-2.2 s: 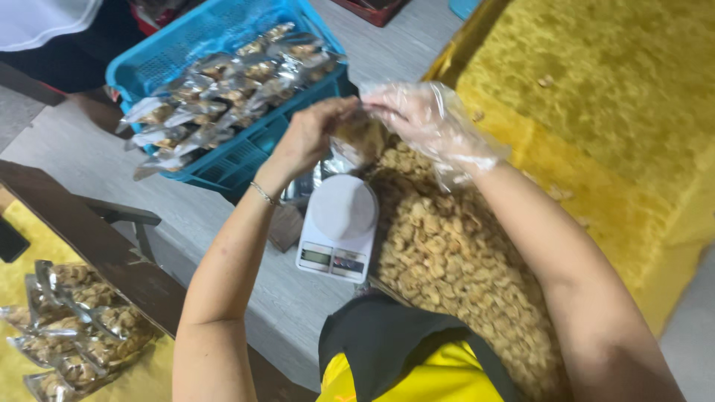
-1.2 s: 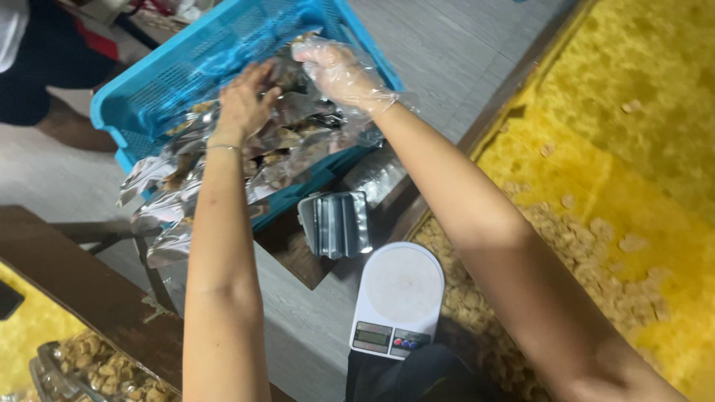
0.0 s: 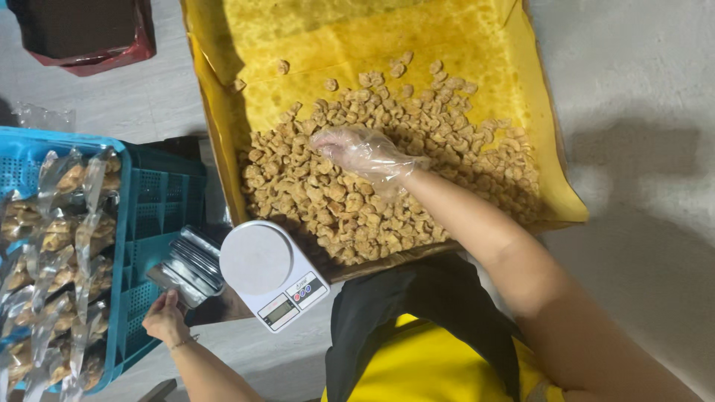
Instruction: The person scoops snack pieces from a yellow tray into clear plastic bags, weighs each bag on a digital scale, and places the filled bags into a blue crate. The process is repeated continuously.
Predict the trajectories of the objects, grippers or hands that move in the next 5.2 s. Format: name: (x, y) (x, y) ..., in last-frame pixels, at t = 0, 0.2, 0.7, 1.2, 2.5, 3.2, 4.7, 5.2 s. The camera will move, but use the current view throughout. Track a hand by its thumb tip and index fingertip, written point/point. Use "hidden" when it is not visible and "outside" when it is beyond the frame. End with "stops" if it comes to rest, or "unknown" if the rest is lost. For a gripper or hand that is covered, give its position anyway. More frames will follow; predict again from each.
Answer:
clear plastic snack bag: (173, 284) (185, 276) (160, 307) (273, 134) (340, 116) (379, 121) (350, 124) (377, 116)
left hand: (175, 285)/(170, 285) (192, 273)/(188, 273) (150, 294)/(156, 295) (312, 154)/(306, 152) (371, 135)/(368, 117) (337, 136)/(298, 106) (302, 136)/(296, 134) (300, 135)/(313, 143)
right hand: (322, 152)/(316, 145) (337, 158)/(329, 150) (348, 140)/(341, 135) (386, 132)/(375, 122) (385, 121)/(388, 122) (389, 122)/(391, 128) (397, 121)/(389, 116) (439, 99)/(426, 94)

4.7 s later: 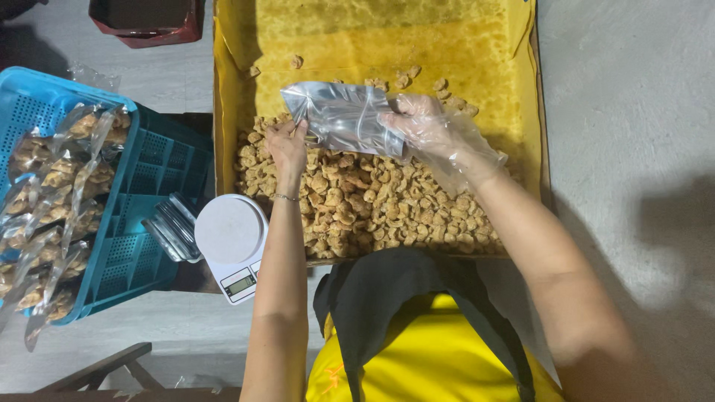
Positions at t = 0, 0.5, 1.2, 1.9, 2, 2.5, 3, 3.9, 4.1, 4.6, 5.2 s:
clear plastic snack bag: (344, 117) (369, 113) (368, 104) (346, 114) (346, 115) (356, 117) (420, 103) (419, 95) (393, 113) (349, 122) (356, 124)
handful of snack pieces: hidden hidden hidden hidden hidden (427, 118) (455, 58) hidden hidden hidden hidden
left hand: (302, 123)/(297, 120) (299, 121)/(311, 131) (341, 105)/(362, 81) (323, 132)/(333, 90) (327, 132)/(337, 90) (338, 133)/(340, 93) (406, 122)/(404, 79) (415, 101)/(410, 62) (379, 120)/(392, 93) (329, 135)/(336, 102) (342, 145)/(349, 97)
right hand: (382, 120)/(377, 114) (422, 104)/(414, 98) (392, 148)/(387, 113) (448, 122)/(451, 100) (481, 101)/(492, 86) (452, 97)/(445, 116) (498, 9)/(444, 23) (462, 12)/(440, 12) (503, 33)/(481, 29) (447, 63)/(462, 86) (427, 70)/(416, 88)

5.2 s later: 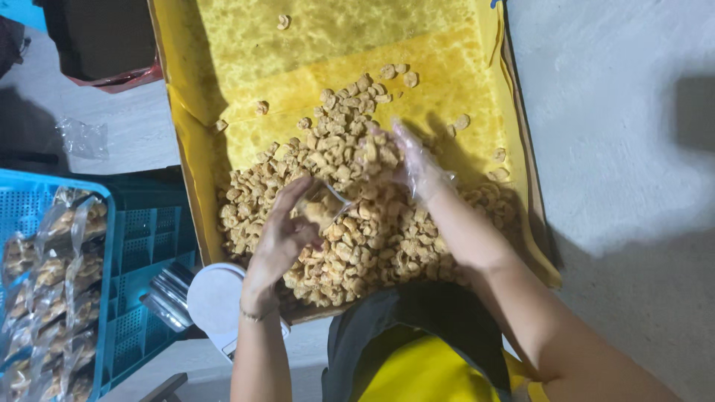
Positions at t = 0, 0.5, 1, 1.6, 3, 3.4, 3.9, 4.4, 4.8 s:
clear plastic snack bag: (323, 207) (380, 175) (374, 193) (359, 204) (361, 196) (330, 201) (333, 196) (376, 182) (370, 200)
handful of snack pieces: (378, 156) (394, 132) hidden hidden hidden hidden hidden hidden hidden
handful of snack pieces: hidden hidden hidden hidden hidden hidden (374, 160) (415, 139) hidden
left hand: (312, 233)/(311, 180) (378, 190)/(362, 147) (363, 197)/(374, 171) (341, 220)/(355, 183) (343, 200)/(356, 169) (301, 222)/(319, 185) (303, 223)/(317, 178) (364, 194)/(369, 159) (349, 215)/(360, 178)
right hand: (391, 122)/(386, 131) (401, 98)/(379, 104) (435, 92)/(418, 72) (405, 174)/(410, 161) (436, 66)/(435, 48) (393, 56)/(407, 46) (373, 160)/(377, 158) (395, 159)/(382, 121) (446, 118)/(443, 101)

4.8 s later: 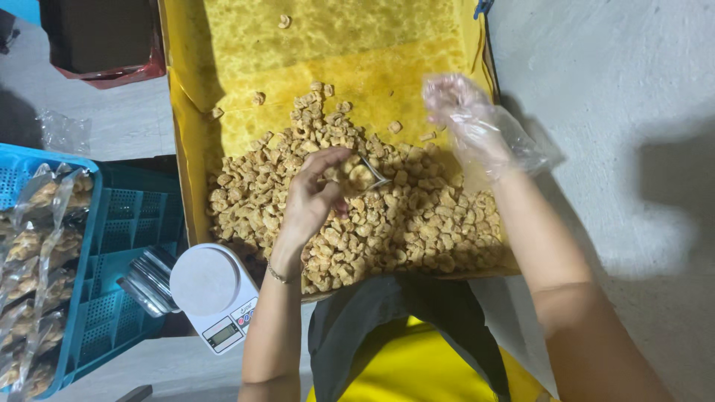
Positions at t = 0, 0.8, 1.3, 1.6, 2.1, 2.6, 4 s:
clear plastic snack bag: (359, 175) (217, 254) (138, 320) (136, 317) (153, 306) (144, 316) (298, 290)
left hand: (338, 188)/(350, 154) (192, 276)/(189, 243) (99, 351)/(83, 325) (86, 335)/(68, 327) (121, 313)/(114, 304) (139, 343)/(107, 323) (257, 255)/(260, 252)
right hand: (431, 102)/(428, 88) (267, 188)/(255, 167) (199, 242)/(194, 230) (205, 223)/(198, 219) (200, 225)/(193, 220) (236, 177)/(230, 173) (280, 257)/(271, 216)

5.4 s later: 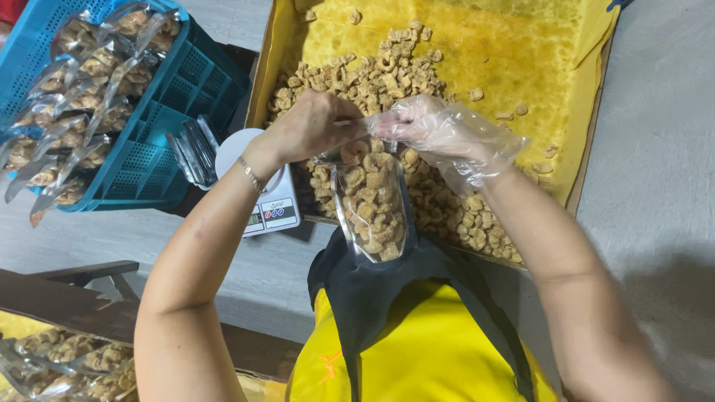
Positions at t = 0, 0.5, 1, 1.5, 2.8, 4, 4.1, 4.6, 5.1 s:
clear plastic snack bag: (370, 192) (363, 189) (338, 158) (240, 120) (119, 12) hidden hidden hidden hidden
clear plastic snack bag: hidden hidden hidden hidden hidden (180, 162) (172, 162) (181, 96) (375, 77)
left hand: (362, 129)/(360, 132) (320, 150)/(311, 148) (294, 145)/(281, 135) (188, 105)/(162, 69) (103, 9)/outside (176, 163)/(174, 166) (165, 161)/(164, 165) (221, 110)/(221, 108) (390, 113)/(389, 121)
right hand: (378, 134)/(391, 142) (366, 134)/(365, 125) (326, 104)/(324, 100) (220, 59)/(218, 54) outside (276, 39)/(273, 32) (290, 41)/(287, 35) (386, 61)/(381, 53) (405, 105)/(405, 116)

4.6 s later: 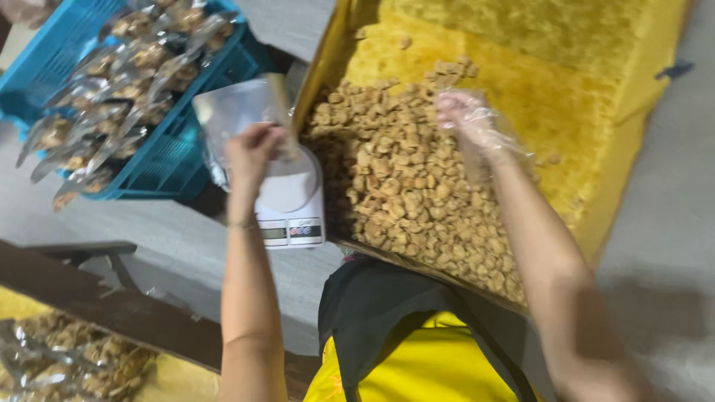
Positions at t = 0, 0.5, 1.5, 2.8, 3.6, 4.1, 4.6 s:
clear plastic snack bag: (244, 121) (434, 125) (444, 131) (463, 136) (463, 105) (428, 123) (446, 124)
left hand: (279, 139)/(279, 135) (440, 159)/(438, 165) (433, 157)/(420, 120) (400, 114)/(399, 127) (427, 111)/(463, 90) (406, 132)/(429, 95) (421, 134)/(449, 96)
right hand: (443, 107)/(439, 97) (464, 161)/(460, 168) (457, 145)/(458, 129) (537, 158)/(517, 147) (477, 129)/(484, 94) (405, 216)/(399, 184) (533, 184)/(537, 161)

